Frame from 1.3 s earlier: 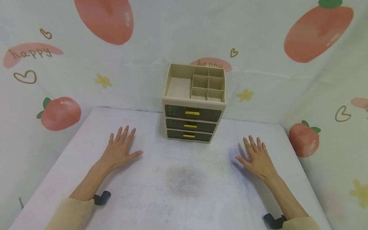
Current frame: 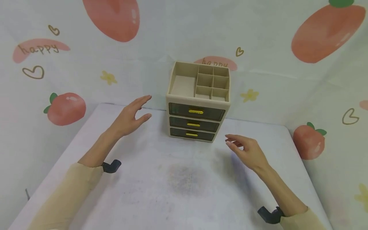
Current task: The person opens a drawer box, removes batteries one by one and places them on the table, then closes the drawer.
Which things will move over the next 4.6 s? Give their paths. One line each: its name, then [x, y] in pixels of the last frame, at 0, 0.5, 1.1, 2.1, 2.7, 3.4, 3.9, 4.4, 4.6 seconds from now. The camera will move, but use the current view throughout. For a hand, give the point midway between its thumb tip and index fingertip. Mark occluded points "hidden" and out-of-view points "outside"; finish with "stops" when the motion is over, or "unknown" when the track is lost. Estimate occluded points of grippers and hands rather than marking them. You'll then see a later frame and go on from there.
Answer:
left hand: [149, 107] [159, 97] [164, 87] [174, 83] [177, 79] stops
right hand: [226, 140] [218, 133] [209, 125] [195, 117] [192, 114] [190, 111] [190, 113] [190, 119] [190, 120]

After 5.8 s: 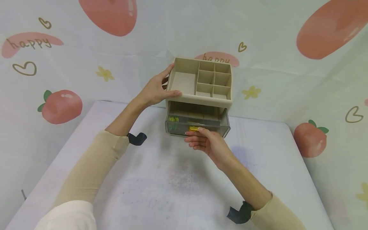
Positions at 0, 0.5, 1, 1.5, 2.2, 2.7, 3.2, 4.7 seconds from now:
translucent drawer with gold handle: [197, 124] [196, 128] [195, 130] stops
right hand: [190, 132] [188, 140] [187, 143] [187, 147] [184, 160] [187, 157] [191, 141] [178, 125]

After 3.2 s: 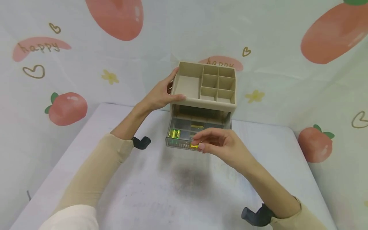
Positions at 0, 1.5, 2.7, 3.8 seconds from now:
right hand: [196, 144] [182, 128] [177, 134] [175, 133]

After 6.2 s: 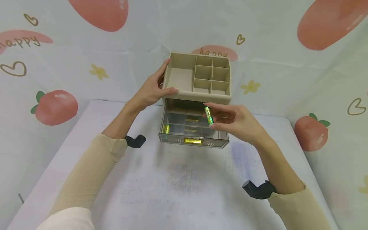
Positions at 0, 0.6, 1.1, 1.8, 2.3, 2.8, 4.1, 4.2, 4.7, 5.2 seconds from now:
gold and green battery: [209, 116] [225, 121] [234, 125] [232, 133] [229, 141] [226, 145] [221, 150] stops
right hand: [207, 117] [223, 122] [232, 125] [232, 133] [228, 141] [227, 143] [223, 154] stops

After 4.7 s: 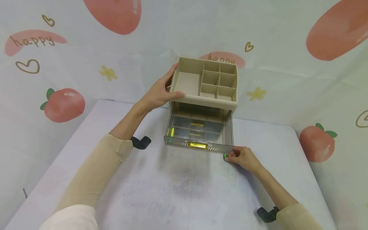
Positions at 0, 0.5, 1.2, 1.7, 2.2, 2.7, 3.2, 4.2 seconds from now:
right hand: [227, 160] [227, 160] [232, 146] [235, 143] [239, 137] [239, 131] [232, 125] [198, 124]

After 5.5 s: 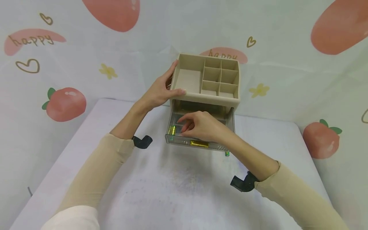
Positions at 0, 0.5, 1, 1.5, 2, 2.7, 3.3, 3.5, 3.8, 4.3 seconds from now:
gold and green battery: [173, 131] [173, 131] [173, 131] [173, 130] [174, 130] [174, 124] [178, 119] [183, 118] [191, 117] [202, 114]
right hand: [178, 130] [175, 132] [173, 132] [173, 132] [173, 131] [172, 127] [176, 122] [180, 121] [188, 119] [200, 116]

